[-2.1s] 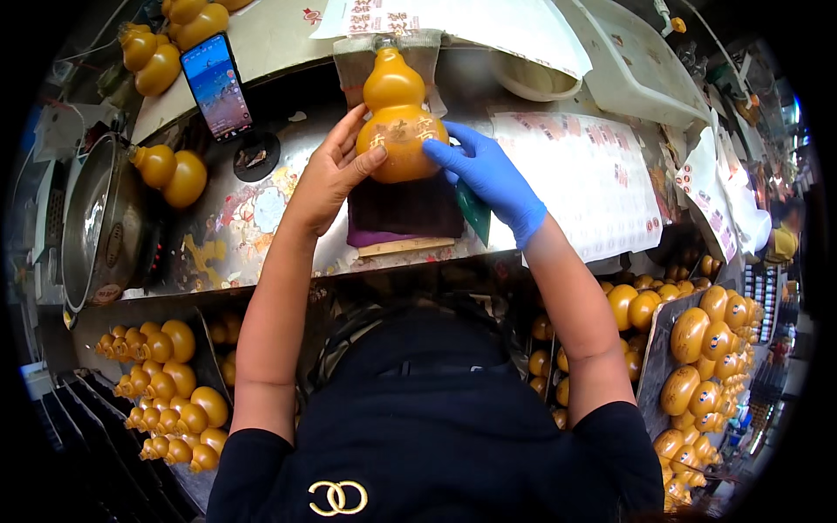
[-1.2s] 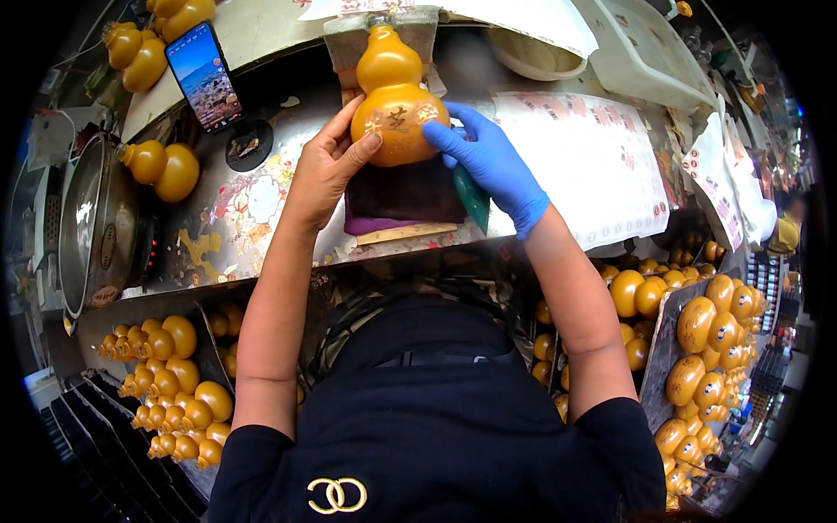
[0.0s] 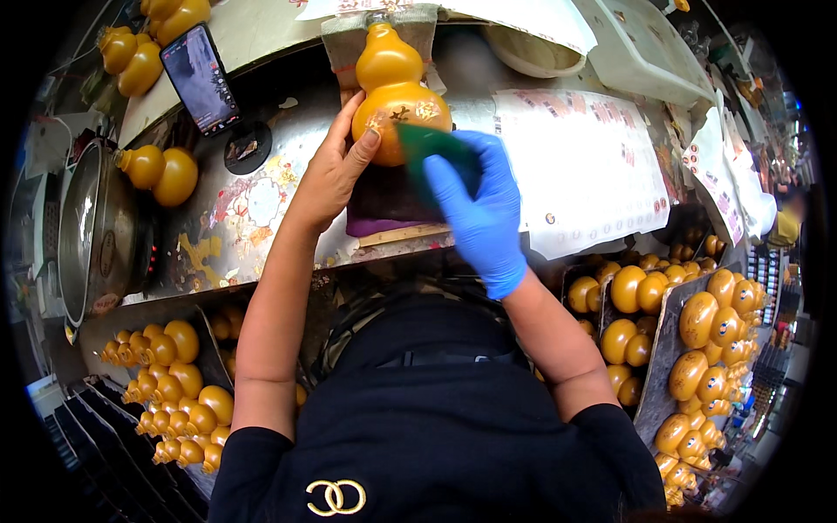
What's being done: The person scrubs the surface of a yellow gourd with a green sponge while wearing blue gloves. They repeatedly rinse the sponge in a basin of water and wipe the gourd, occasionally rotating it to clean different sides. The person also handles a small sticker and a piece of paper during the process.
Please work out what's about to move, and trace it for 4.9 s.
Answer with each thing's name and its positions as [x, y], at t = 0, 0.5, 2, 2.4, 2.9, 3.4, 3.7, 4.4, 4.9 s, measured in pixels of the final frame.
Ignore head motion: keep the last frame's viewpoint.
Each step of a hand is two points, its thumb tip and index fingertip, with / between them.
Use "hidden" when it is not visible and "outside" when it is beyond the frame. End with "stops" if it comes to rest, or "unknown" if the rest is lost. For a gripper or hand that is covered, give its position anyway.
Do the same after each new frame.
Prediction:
green plastic scraper: [435, 157] [456, 160] [467, 172] [464, 167] [468, 164] [463, 178] [466, 174] [436, 132] [481, 124]
left hand: [378, 129]/[365, 97] [379, 133]/[366, 101] [370, 121]/[370, 101] [352, 113]/[369, 99] [370, 104]/[380, 96] [369, 108]/[374, 101] [363, 107]/[378, 104] [372, 117]/[367, 95] [356, 110]/[370, 98]
right hand: [431, 165]/[447, 140] [454, 156]/[468, 150] [430, 111]/[416, 118] [442, 105]/[422, 128] [428, 95]/[418, 130] [422, 104]/[417, 123] [430, 103]/[418, 121] [431, 128]/[450, 109] [480, 119]/[504, 101]

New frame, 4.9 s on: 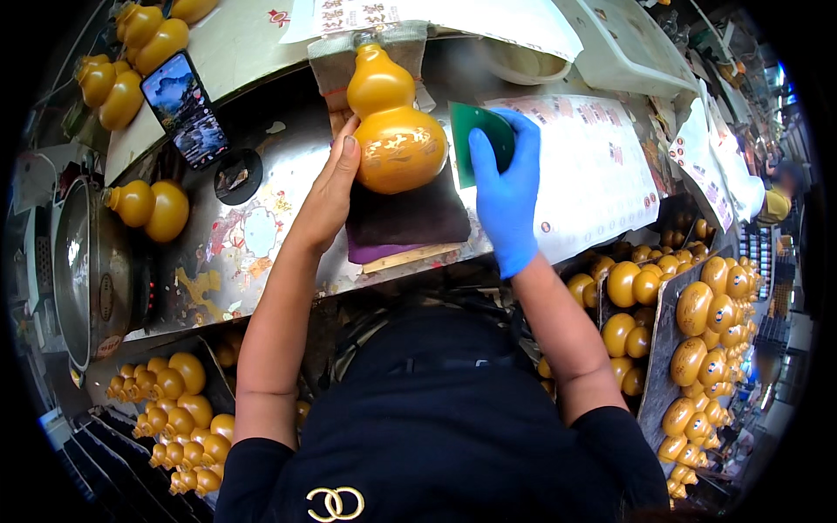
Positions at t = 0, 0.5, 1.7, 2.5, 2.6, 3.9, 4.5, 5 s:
yellow gourd-shaped bottle with lettering: [392, 123] [398, 119] [391, 121] [387, 121] [390, 122] [386, 123] [363, 123] [363, 123]
green plastic scraper: [477, 141] [367, 218] [443, 100] [430, 159] [411, 173] [451, 252] [633, 206] [634, 211]
left hand: [351, 133]/[361, 117] [344, 130]/[366, 112] [348, 127]/[366, 115] [339, 127]/[370, 118] [339, 127]/[370, 118] [343, 118]/[372, 120] [281, 152]/[301, 129] [272, 151]/[292, 130]
right hand: [476, 136]/[499, 116] [388, 221]/[371, 205] [438, 93]/[453, 72] [440, 172]/[456, 151] [433, 187]/[438, 170] [475, 248]/[461, 251] [653, 197]/[647, 206] [650, 200]/[646, 206]

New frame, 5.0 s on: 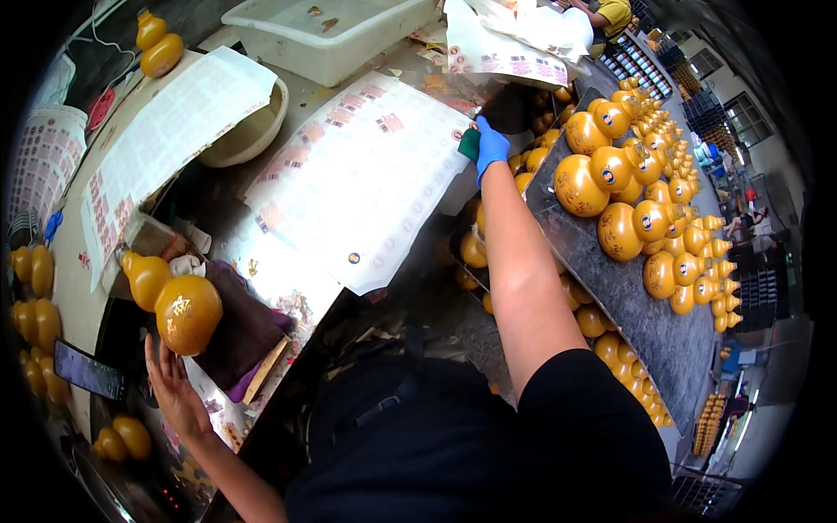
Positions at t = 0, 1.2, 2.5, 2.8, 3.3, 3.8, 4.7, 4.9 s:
yellow gourd-shaped bottle with lettering: [175, 302] [192, 297] stops
green plastic scraper: [469, 144] [196, 246] [219, 278] [220, 280] [220, 273] stops
small round sticker: [476, 118] [147, 284] [156, 281] stops
left hand: [144, 364]/[148, 336] [149, 286]/[136, 270] [141, 287]/[148, 269] [142, 283]/[150, 268] [136, 283]/[149, 265] [141, 288]/[151, 268] [139, 280]/[156, 265] [144, 283]/[160, 267]
right hand: [475, 122]/[477, 129] [137, 268]/[134, 261] [146, 272]/[177, 272] [147, 275]/[179, 272] [146, 271]/[181, 271] [145, 276]/[175, 275] [148, 271]/[165, 272] [153, 266]/[168, 271]

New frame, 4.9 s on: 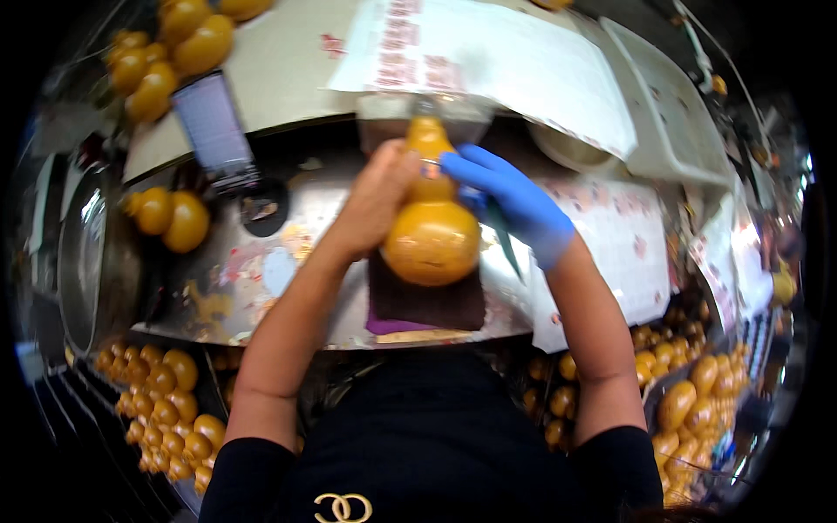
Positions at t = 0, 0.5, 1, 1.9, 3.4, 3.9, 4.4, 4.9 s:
yellow gourd-shaped bottle with lettering: [430, 212] [446, 202] [439, 202] [435, 203] [435, 204] [436, 198] [432, 199] [460, 220]
green plastic scraper: [504, 238] [517, 177] [453, 123] [443, 197] [466, 144] [471, 129] [474, 194] [560, 262]
small round sticker: [430, 169] [471, 152] [448, 156] [437, 154] [433, 160] [435, 148] [432, 153] [450, 89]
left hand: [419, 154]/[432, 152] [447, 172]/[442, 150] [443, 181]/[435, 148] [408, 145]/[435, 150] [411, 141]/[435, 148] [413, 141]/[438, 142] [419, 149]/[440, 155] [421, 249]/[418, 161]
right hand: [454, 160]/[441, 169] [542, 136]/[505, 147] [455, 121]/[460, 104] [474, 214]/[460, 205] [470, 141]/[470, 115] [474, 144]/[471, 118] [485, 195]/[471, 184] [520, 138]/[530, 141]

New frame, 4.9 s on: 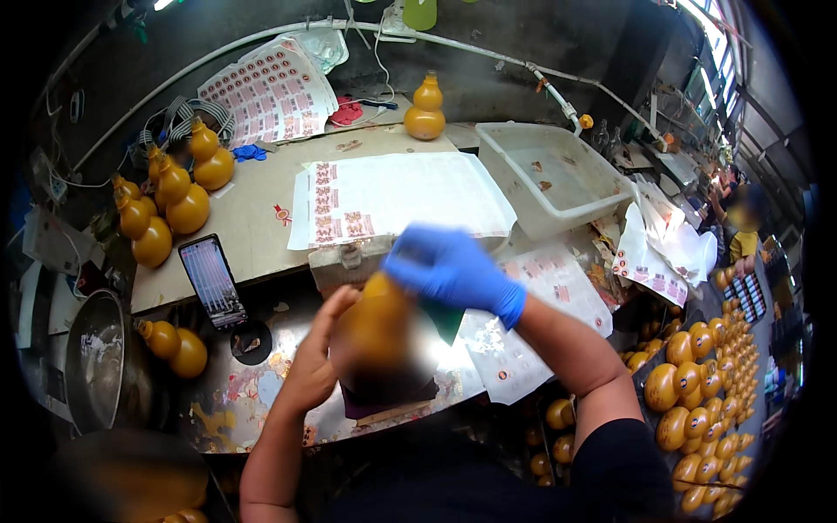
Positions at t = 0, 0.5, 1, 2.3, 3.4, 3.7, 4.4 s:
yellow gourd-shaped bottle with lettering: [381, 320] [382, 117] [372, 116] stops
green plastic scraper: [445, 320] [401, 108] [409, 109] [482, 377] [483, 387] [478, 396] [431, 391]
small round sticker: [366, 227] [368, 163] [372, 99] stops
plain yellow gourd-shaped bottle: [209, 158] [209, 158] [203, 163] [80, 367] [81, 397] [58, 389] [362, 329]
left hand: [358, 343]/[344, 290] [181, 161]/[182, 142] [195, 125]/[189, 114] [75, 362]/[69, 355] [60, 372]/[56, 373] unknown
right hand: [388, 259]/[402, 257] [386, 76]/[403, 78] [396, 77]/[402, 74] [465, 319]/[451, 316] [467, 332]/[455, 329] [456, 337]/[440, 344] [369, 366]/[372, 321]

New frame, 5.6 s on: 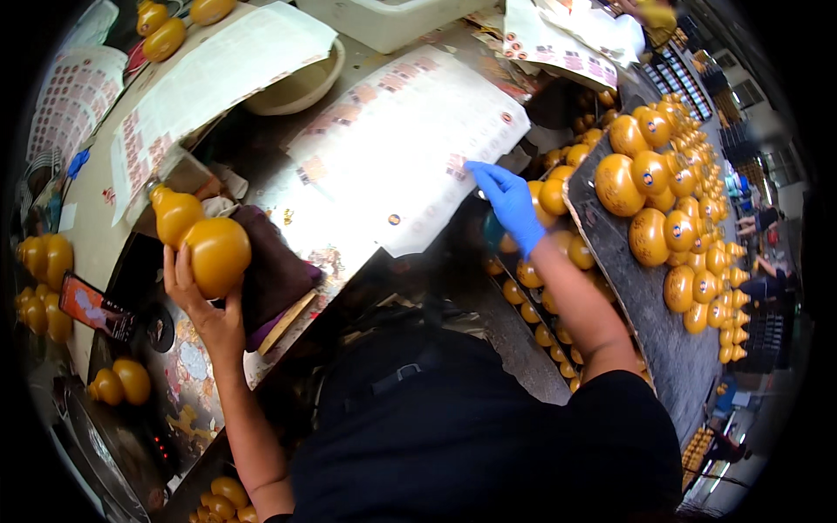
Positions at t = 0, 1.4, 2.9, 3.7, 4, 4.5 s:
green plastic scraper: [493, 233] [368, 301] [309, 274] [307, 273] [306, 260] [318, 289]
plain yellow gourd-shaped bottle: [203, 242] [185, 245] [201, 237] [194, 241] [199, 239] [187, 236]
translucent barcode decal: [456, 166] [279, 280] [221, 277] [225, 262] [230, 257] [247, 259]
left hand: [232, 275]/[186, 242] [264, 287]/[265, 286] [248, 275]/[181, 251] unknown
right hand: [479, 173]/[472, 167] [302, 255]/[297, 251] [219, 259]/[234, 261] [219, 256]/[227, 219] [217, 230]/[228, 222] [225, 232]/[242, 189]

